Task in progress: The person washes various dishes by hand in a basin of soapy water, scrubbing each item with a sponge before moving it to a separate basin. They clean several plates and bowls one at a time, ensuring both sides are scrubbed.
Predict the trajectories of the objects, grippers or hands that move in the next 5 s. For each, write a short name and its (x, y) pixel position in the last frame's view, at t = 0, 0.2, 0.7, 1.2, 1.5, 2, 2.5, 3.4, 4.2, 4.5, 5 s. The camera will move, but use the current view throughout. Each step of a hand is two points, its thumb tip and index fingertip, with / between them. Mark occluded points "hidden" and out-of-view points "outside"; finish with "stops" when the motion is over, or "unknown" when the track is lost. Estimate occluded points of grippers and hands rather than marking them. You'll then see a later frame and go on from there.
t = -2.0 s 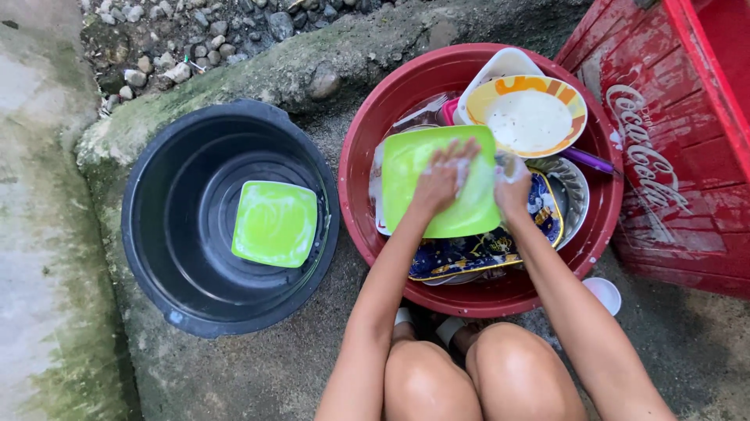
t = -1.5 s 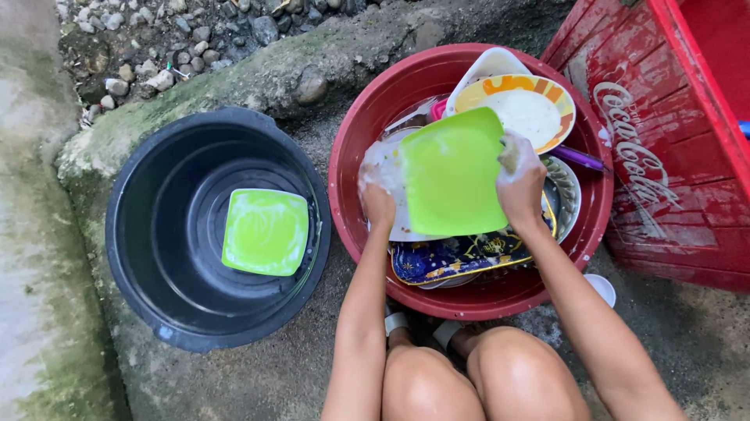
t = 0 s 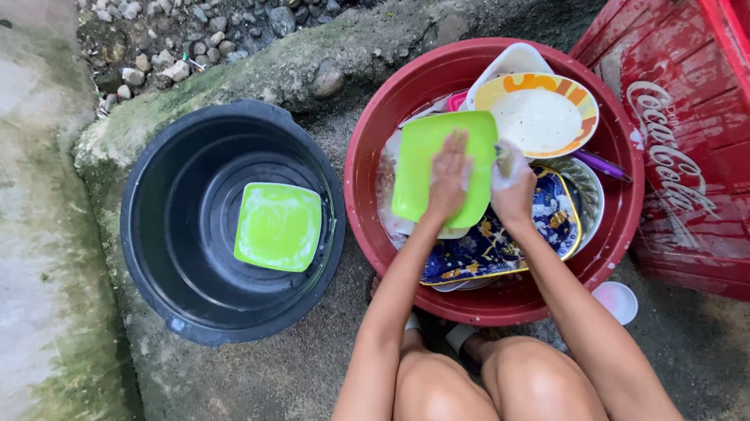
large green square plate: (444, 168) (452, 161) (439, 185) (449, 190) (460, 183) (444, 179) (458, 182) (455, 188) (515, 168) (563, 187) (581, 215)
soapy sponge: (505, 160) (512, 155) (507, 181) (514, 165) (523, 163) (495, 155) (513, 156) (493, 154) (604, 236) (694, 254) (587, 278)
left hand: (475, 163)/(467, 131) (425, 169)/(412, 144) (379, 169)/(394, 160) (397, 175)/(399, 171) (383, 189)/(388, 180) (476, 138)/(481, 120) (426, 181)/(413, 162) (448, 154)/(445, 147) (434, 141)/(455, 134) (509, 178)/(511, 171) (542, 246)/(535, 222)
right hand: (492, 163)/(501, 141) (499, 160)/(508, 132) (494, 175)/(487, 177) (499, 169)/(501, 160) (503, 166)/(505, 155) (476, 157)/(480, 144) (492, 159)/(495, 148) (475, 160)/(479, 146) (587, 244)/(578, 234) (706, 251)/(691, 231) (589, 275)/(585, 264)

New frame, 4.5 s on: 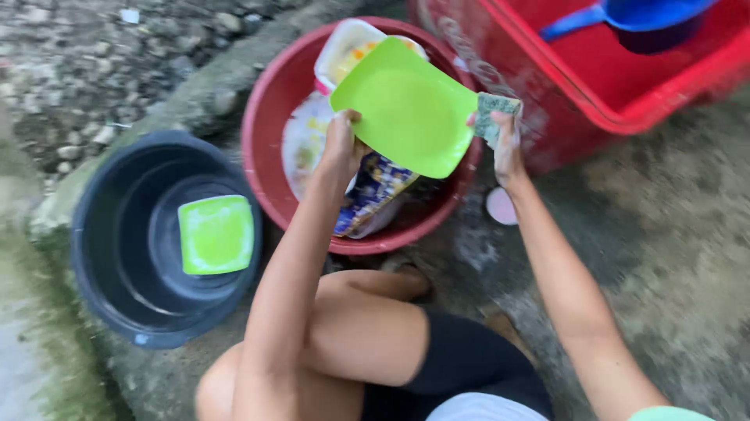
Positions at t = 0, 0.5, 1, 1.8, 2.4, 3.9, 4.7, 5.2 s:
large green square plate: (405, 108) (424, 123) (415, 119) (390, 144) (409, 144) (438, 180) (412, 157) (383, 155)
soapy sponge: (495, 117) (489, 183) (481, 186) (376, 100) (367, 129) (351, 161) (357, 171) (370, 168)
left hand: (360, 114)/(368, 111) (404, 156)/(398, 142) (380, 156)/(382, 142) (333, 185)/(351, 162) (330, 186)/(350, 161) (353, 174)/(364, 165) (331, 180)/(354, 170) (313, 186)/(336, 173)
right hand: (495, 110)/(489, 101) (488, 180)/(484, 173) (483, 191)/(481, 189) (374, 48)/(368, 89) (353, 157)/(350, 135) (342, 174)/(352, 166) (360, 193)/(339, 164) (364, 179)/(363, 163)

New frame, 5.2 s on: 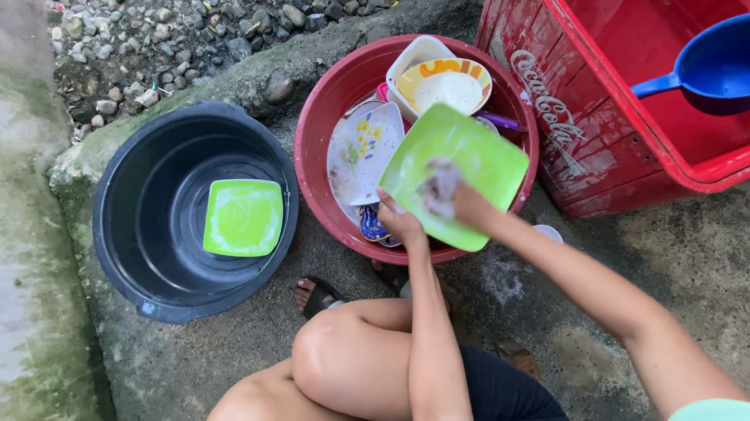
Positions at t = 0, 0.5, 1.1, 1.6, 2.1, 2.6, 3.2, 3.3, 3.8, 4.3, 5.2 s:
large green square plate: (454, 177) (466, 174) (469, 169) (454, 170) (471, 170) (451, 159) (436, 141) (427, 151) (463, 159) (479, 196) (436, 169)
soapy sponge: (439, 186) (436, 145) (436, 127) (412, 190) (432, 153) (443, 133) (419, 198) (446, 187) (422, 148) (405, 159) (435, 153)
left hand: (381, 191)/(400, 183) (384, 187)/(403, 182) (386, 184)/(403, 180) (377, 192)/(398, 181) (385, 191)/(402, 177) (372, 187)/(393, 182) (372, 189)/(384, 179) (365, 189)/(378, 179) (395, 189)/(403, 186) (415, 190)/(422, 195) (379, 192)/(389, 190)
right hand: (430, 196)/(433, 179) (422, 152)/(427, 150) (432, 81)/(433, 117) (416, 201)/(397, 183) (436, 172)/(418, 154) (429, 124)/(439, 144) (413, 217)/(393, 194) (445, 205)/(426, 189) (416, 163)/(404, 140) (398, 164)/(402, 160) (419, 159)/(423, 156)

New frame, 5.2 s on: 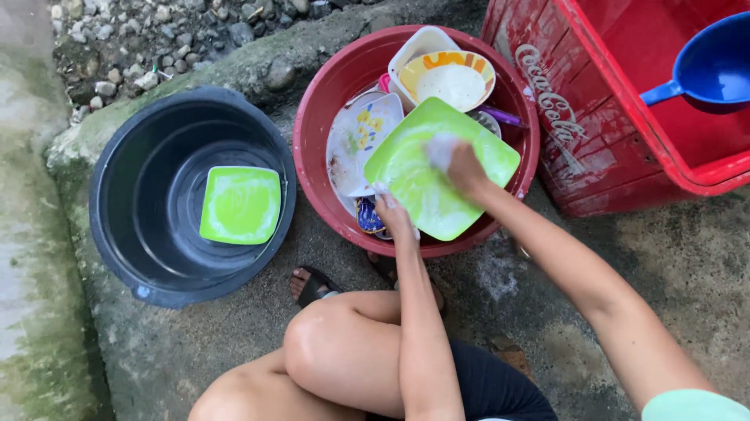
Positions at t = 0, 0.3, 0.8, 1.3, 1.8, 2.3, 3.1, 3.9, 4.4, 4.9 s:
large green square plate: (442, 168) (457, 165) (474, 160) (457, 163) (444, 161) (474, 172) (472, 190) (394, 154) (445, 144) (458, 178)
soapy sponge: (442, 152) (440, 130) (437, 141) (476, 136) (487, 167) (425, 168) (469, 99) (408, 178) (401, 164) (406, 135)
left hand: (383, 189)/(393, 188) (400, 186)/(402, 179) (411, 178)/(416, 171) (384, 180)/(406, 183) (391, 182)/(398, 169) (403, 177)/(409, 164) (415, 149)/(413, 166) (340, 157)/(352, 164) (376, 154)/(385, 154) (391, 164)/(399, 175)
right hand: (425, 157)/(429, 154) (420, 127)/(423, 120) (435, 102)/(439, 132) (462, 156)/(452, 135) (461, 182)/(460, 180) (420, 196)/(408, 164) (458, 83)/(469, 98) (418, 200)/(411, 185) (400, 178)/(393, 158) (396, 145)/(391, 132)

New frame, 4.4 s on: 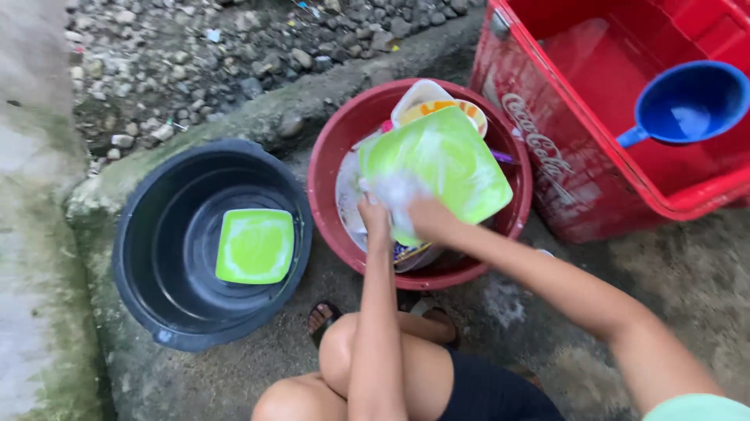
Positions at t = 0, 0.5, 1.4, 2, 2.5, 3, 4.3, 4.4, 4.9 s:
large green square plate: (436, 174) (451, 205) (469, 212) (441, 184) (418, 190) (406, 177) (408, 165) (412, 164) (456, 196)
soapy sponge: (397, 195) (401, 169) (408, 157) (397, 175) (420, 221) (453, 170) (437, 170) (455, 134) (408, 140)
left hand: (373, 187)/(381, 186) (388, 195)/(395, 205) (409, 197)/(411, 203) (374, 190)/(390, 205) (370, 196)/(378, 205) (362, 188)/(375, 197) (358, 190)/(374, 196) (359, 188)/(373, 194) (399, 186)/(403, 189)
right hand: (397, 208)/(390, 190) (392, 179)/(387, 167) (392, 169)/(403, 163) (391, 188)/(387, 178) (412, 224)/(409, 213) (445, 176)/(440, 165) (425, 181)/(428, 176) (429, 147)/(440, 131) (400, 145)/(401, 143)

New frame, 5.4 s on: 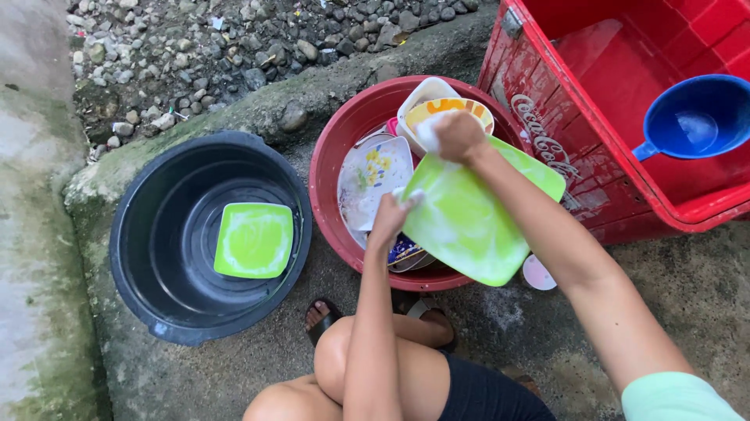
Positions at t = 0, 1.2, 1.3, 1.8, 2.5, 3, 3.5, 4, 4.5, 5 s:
large green square plate: (480, 208) (397, 156) (399, 152) (424, 169) (457, 196) (454, 186) (414, 167) (435, 175) (435, 173) (426, 161)
soapy sponge: (431, 133) (448, 153) (429, 190) (449, 125) (429, 156) (414, 139) (447, 127) (407, 206) (419, 215) (450, 200)
left hand: (414, 194)/(419, 196) (345, 178)/(366, 194) (339, 182)/(359, 177) (372, 179)/(379, 175) (392, 181)/(406, 194) (381, 182)/(396, 190) (373, 177)/(375, 173) (372, 174)/(383, 176) (374, 178)/(375, 168) (367, 172)/(382, 174)
right hand: (432, 138)/(424, 132) (432, 154)/(440, 147) (422, 206)/(422, 200) (432, 150)/(439, 121) (414, 161)/(419, 150) (423, 171)/(422, 162) (439, 156)/(438, 141) (404, 229)/(396, 200) (415, 254)/(409, 215) (428, 233)/(442, 192)

